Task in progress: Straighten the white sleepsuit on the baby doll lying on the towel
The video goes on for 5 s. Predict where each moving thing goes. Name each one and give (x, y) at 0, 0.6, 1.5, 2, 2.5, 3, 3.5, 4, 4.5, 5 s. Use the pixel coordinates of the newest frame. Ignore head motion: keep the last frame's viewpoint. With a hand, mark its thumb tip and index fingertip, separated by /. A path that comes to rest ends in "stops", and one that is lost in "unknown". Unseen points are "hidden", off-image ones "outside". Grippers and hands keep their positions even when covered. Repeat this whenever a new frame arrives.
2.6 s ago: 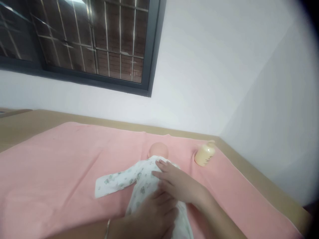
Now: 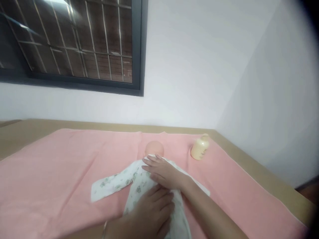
baby doll in white patterned sleepsuit: (154, 189) (153, 188) (155, 188) (156, 190) (154, 189) (154, 190) (153, 191) (154, 190) (155, 193) (155, 195)
left hand: (173, 216)/(178, 210) (161, 187)/(169, 170) (153, 156)/(147, 163) (151, 168)/(149, 168) (152, 161)/(149, 164) (152, 160)/(148, 163) (152, 161)/(150, 164) (152, 163)/(148, 164) (152, 167)/(150, 164) (153, 168)/(149, 166)
right hand: (151, 174)/(142, 167) (160, 167)/(154, 161) (161, 155)/(162, 163) (162, 156)/(162, 165) (159, 158)/(161, 165) (158, 162)/(159, 169) (157, 159)/(160, 170) (158, 158)/(161, 167) stops

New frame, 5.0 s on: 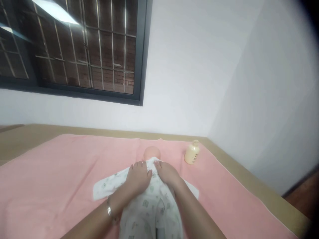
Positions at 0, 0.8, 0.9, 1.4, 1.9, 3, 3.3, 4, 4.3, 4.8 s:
left hand: (150, 169)/(147, 168) (151, 167)/(147, 167) (148, 163)/(147, 166) (150, 165)/(146, 167) (150, 162)/(146, 167) (150, 161)/(146, 167) (149, 161)/(145, 167) (149, 161)/(145, 168) (150, 163)/(147, 168) (151, 164)/(148, 166)
right hand: (156, 160)/(156, 169) (154, 163)/(156, 170) (151, 165)/(154, 171) (153, 162)/(156, 172) (155, 160)/(158, 165) (156, 160)/(159, 166) (156, 160)/(159, 166) (155, 164)/(159, 168) stops

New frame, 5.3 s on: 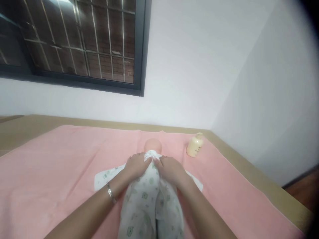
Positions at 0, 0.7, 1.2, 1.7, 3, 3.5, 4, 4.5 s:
right hand: (156, 157)/(160, 167) (155, 157)/(158, 166) (154, 158)/(157, 167) (154, 157)/(158, 164) (154, 158)/(157, 169) (157, 154)/(159, 162) (156, 154)/(159, 157) (156, 154)/(160, 157)

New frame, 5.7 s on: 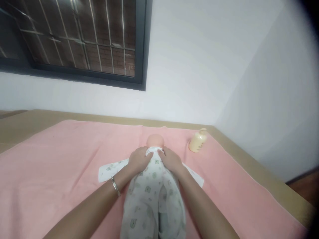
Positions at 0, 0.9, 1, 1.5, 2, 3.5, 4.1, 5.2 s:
left hand: (152, 152)/(149, 155) (151, 152)/(149, 154) (151, 152)/(149, 153) (153, 150)/(151, 154) (154, 152)/(150, 155) (154, 160)/(152, 155) (154, 158)/(151, 156) (151, 156)/(151, 160)

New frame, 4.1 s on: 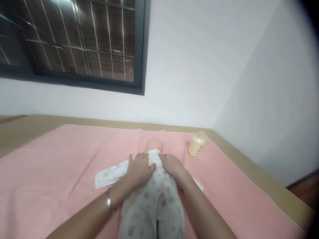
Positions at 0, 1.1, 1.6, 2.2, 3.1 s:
left hand: (153, 163)/(150, 160) (150, 161)/(150, 164) (150, 160)/(150, 162) (150, 161)/(150, 159) (152, 156)/(150, 158)

